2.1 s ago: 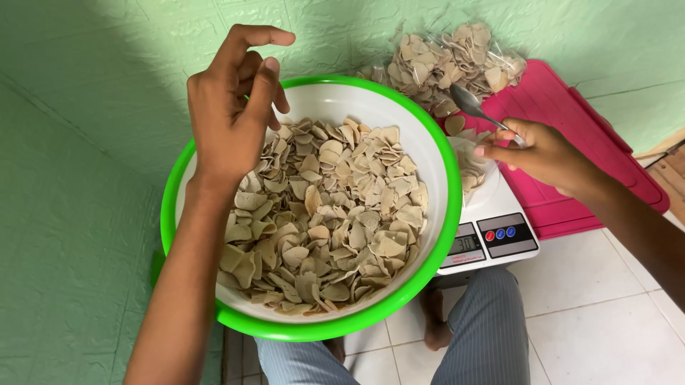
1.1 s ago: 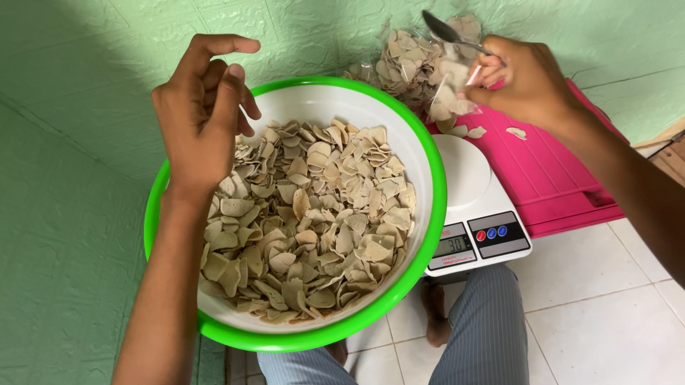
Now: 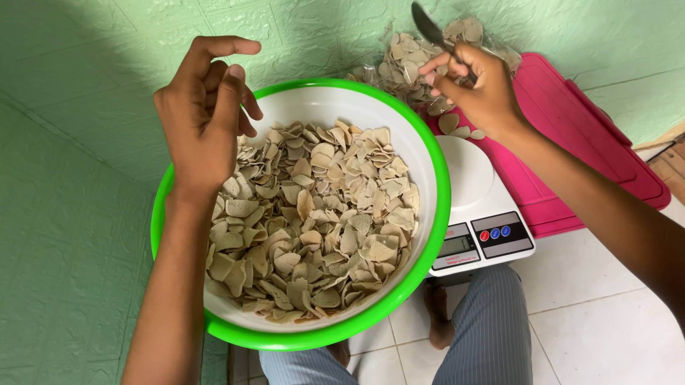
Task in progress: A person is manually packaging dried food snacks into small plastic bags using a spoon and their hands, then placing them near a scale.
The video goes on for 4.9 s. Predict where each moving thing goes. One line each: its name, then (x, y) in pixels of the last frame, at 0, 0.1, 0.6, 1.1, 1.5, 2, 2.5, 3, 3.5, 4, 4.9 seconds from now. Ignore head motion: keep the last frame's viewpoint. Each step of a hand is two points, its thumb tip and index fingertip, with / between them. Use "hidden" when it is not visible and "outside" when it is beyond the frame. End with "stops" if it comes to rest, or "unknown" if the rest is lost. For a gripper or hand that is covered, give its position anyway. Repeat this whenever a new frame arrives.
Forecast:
metal spoon: (445, 46) (458, 37) (212, 47) (228, 108) (229, 113) (231, 111) (240, 68) (302, 36) (304, 41) (291, 51) (282, 81)
small clear plastic bag: hidden hidden hidden hidden hidden (189, 246) (122, 123) (273, 73) (227, 52) (255, 63) (267, 58)
left hand: (234, 75)/(253, 50) (232, 73)/(250, 48) (99, 56)/(109, 29) (171, 235)/(168, 241) (231, 272)/(217, 271) (201, 265)/(184, 261) (166, 122)/(114, 102) (266, 112)/(250, 89) (247, 97)/(226, 71) (249, 101)/(229, 70) (283, 101)/(230, 28)
right hand: (439, 83)/(455, 85) (444, 66)/(458, 73) (256, 89)/(260, 69) (247, 122)/(259, 111) (246, 131)/(258, 112) (250, 130)/(264, 109) (265, 70)/(267, 65) (329, 43)/(313, 43) (326, 42)/(316, 46) (311, 43)/(304, 49) (303, 75)/(286, 67)

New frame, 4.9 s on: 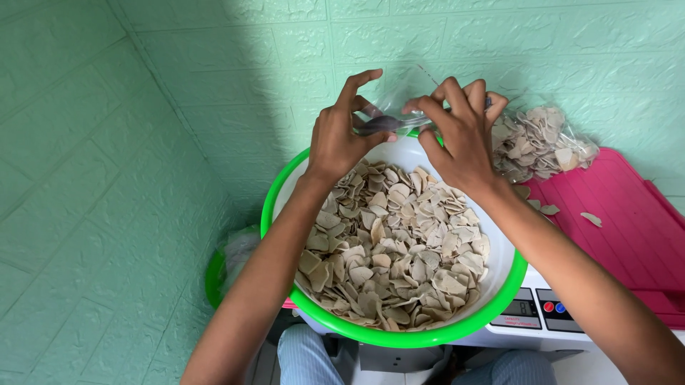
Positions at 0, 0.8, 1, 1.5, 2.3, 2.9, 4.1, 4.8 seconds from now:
metal spoon: (405, 122) (392, 122) (387, 123) (385, 122) (377, 119) (386, 117) (397, 197) (397, 181)
small clear plastic bag: (398, 102) (368, 107) (366, 115) (374, 130) (366, 123) (365, 111) (326, 106) (333, 103)
left hand: (395, 138)/(377, 74) (361, 97)/(339, 60) (346, 94)/(347, 63) (336, 79)/(353, 70) (326, 86)/(337, 90) (323, 88)/(335, 99) (279, 101)/(299, 106) (282, 97)/(301, 101)
right hand: (424, 122)/(412, 112) (410, 135)/(396, 130) (413, 135)/(412, 101) (409, 131)/(389, 114) (409, 129)/(390, 108) (417, 128)/(402, 95) (409, 190)/(406, 200) (410, 163)/(395, 165)

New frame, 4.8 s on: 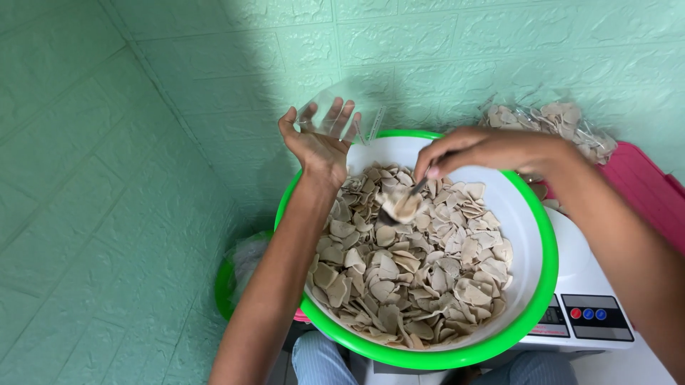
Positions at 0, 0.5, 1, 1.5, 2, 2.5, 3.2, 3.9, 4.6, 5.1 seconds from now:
metal spoon: (415, 190) (400, 87) (461, 231) (459, 242) (441, 256) (444, 161) (438, 196) (420, 275) (445, 186) (424, 111)
small clear plastic bag: (342, 110) (344, 119) (332, 121) (337, 123) (336, 123) (351, 127) (334, 123) (337, 125) (359, 134) (350, 129)
left hand: (290, 106)/(310, 109) (300, 116)/(326, 107) (284, 123)/(307, 123) (288, 125)/(311, 125) (288, 123)/(311, 124) (300, 121)/(328, 121) (288, 133)/(324, 115) (291, 131)/(314, 124) (316, 122)/(343, 121) (306, 130)/(326, 121)
right hand: (429, 172)/(411, 174) (436, 83)/(413, 78) (464, 241)/(459, 245) (456, 261)/(451, 263) (446, 259)/(434, 259) (469, 157)/(453, 154) (463, 188)/(446, 188) (430, 273)/(420, 277) (486, 177)/(465, 174) (458, 114)/(439, 104)

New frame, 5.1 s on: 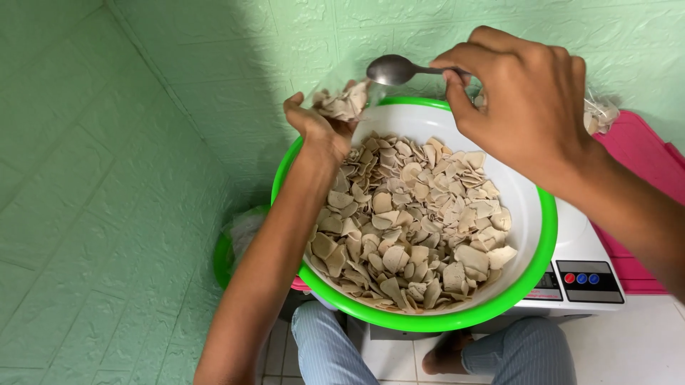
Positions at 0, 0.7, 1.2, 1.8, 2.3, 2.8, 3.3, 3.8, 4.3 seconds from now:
metal spoon: (423, 71) (406, 231) (413, 248) (443, 119) (396, 56) (413, 71) (435, 42) (457, 28) (444, 32)
small clear plastic bag: (347, 96) (339, 89) (343, 92) (355, 101) (354, 93) (389, 87) (422, 111) (406, 100) (403, 95)
left hand: (300, 97)/(321, 88) (293, 93)/(317, 78) (296, 90)/(318, 86) (309, 87)/(328, 89) (312, 92)/(343, 84) (352, 80)/(383, 84) (418, 141)/(413, 115) (421, 128)/(409, 98) (413, 111)/(401, 93)
right hand: (460, 73)/(440, 63) (422, 226)/(411, 231) (424, 247)/(414, 250) (480, 113)/(462, 112) (433, 61)/(409, 39) (422, 87)/(414, 74) (434, 69)/(417, 73) (435, 81)/(446, 78) (435, 95)/(448, 85)

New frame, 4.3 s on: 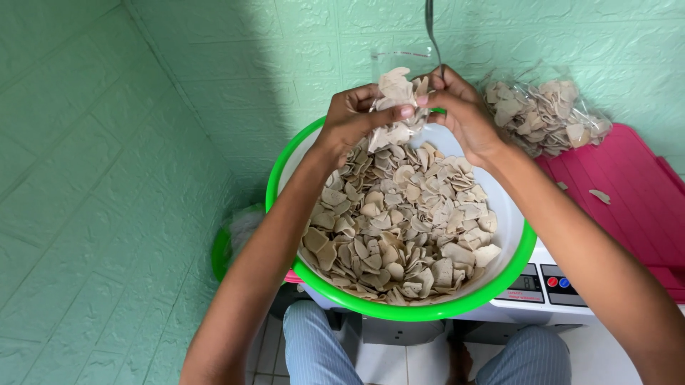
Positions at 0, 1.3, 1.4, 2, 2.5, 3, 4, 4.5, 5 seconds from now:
metal spoon: (436, 45) (446, 45) (446, 47) outside (609, 203) (682, 230) (649, 221) (642, 175) (579, 159)
small clear plastic bag: (398, 102) (403, 98) (404, 98) (592, 167) (551, 230) stops
green-rimmed white basin of crackers: (400, 211) (400, 211) (400, 211) (400, 211) (400, 211) (400, 211) (391, 215) (385, 217) (378, 217)
left hand: (406, 117)/(396, 100) (407, 122)/(398, 76) (410, 120)/(388, 68) (393, 93)/(385, 41) (382, 88)/(382, 41) (379, 90)/(385, 44) (364, 134)/(359, 113) stops
right hand: (426, 103)/(439, 94) (415, 107)/(432, 89) (418, 102)/(451, 96) (624, 159)/(661, 162) (604, 210)/(616, 209) outside/(674, 253) (667, 245)/(662, 233) outside/(680, 166) (608, 121)/(593, 143)

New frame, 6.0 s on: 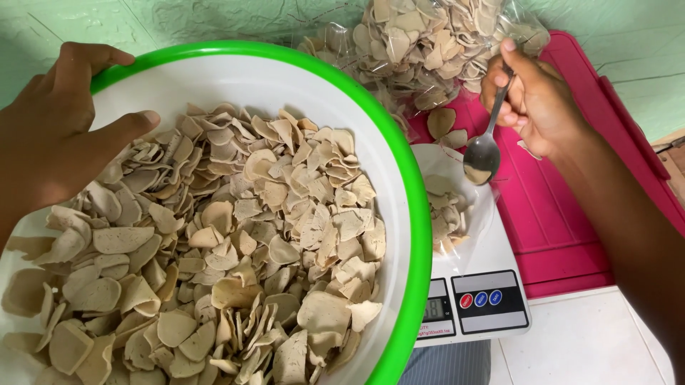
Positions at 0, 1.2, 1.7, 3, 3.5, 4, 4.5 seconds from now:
metal spoon: (496, 113) (536, 43) (639, 125) (554, 132) (558, 128) (553, 128) (526, 145)
green-rimmed white basin of crackers: (203, 241) (212, 252) (222, 248) (212, 241) (214, 243) (214, 248) (206, 249)
left hand: (142, 119)/(105, 59) (143, 129)/(115, 55) (152, 144)/(118, 60) (135, 132)/(93, 66) (135, 131)/(94, 66) (142, 130)/(104, 65) (141, 129)/(98, 65)
right hand: (511, 42)/(506, 80) outside/(606, 23) outside (608, 72)/(576, 109) (621, 61)/(587, 100) (623, 52)/(581, 100) (600, 62)/(557, 114)

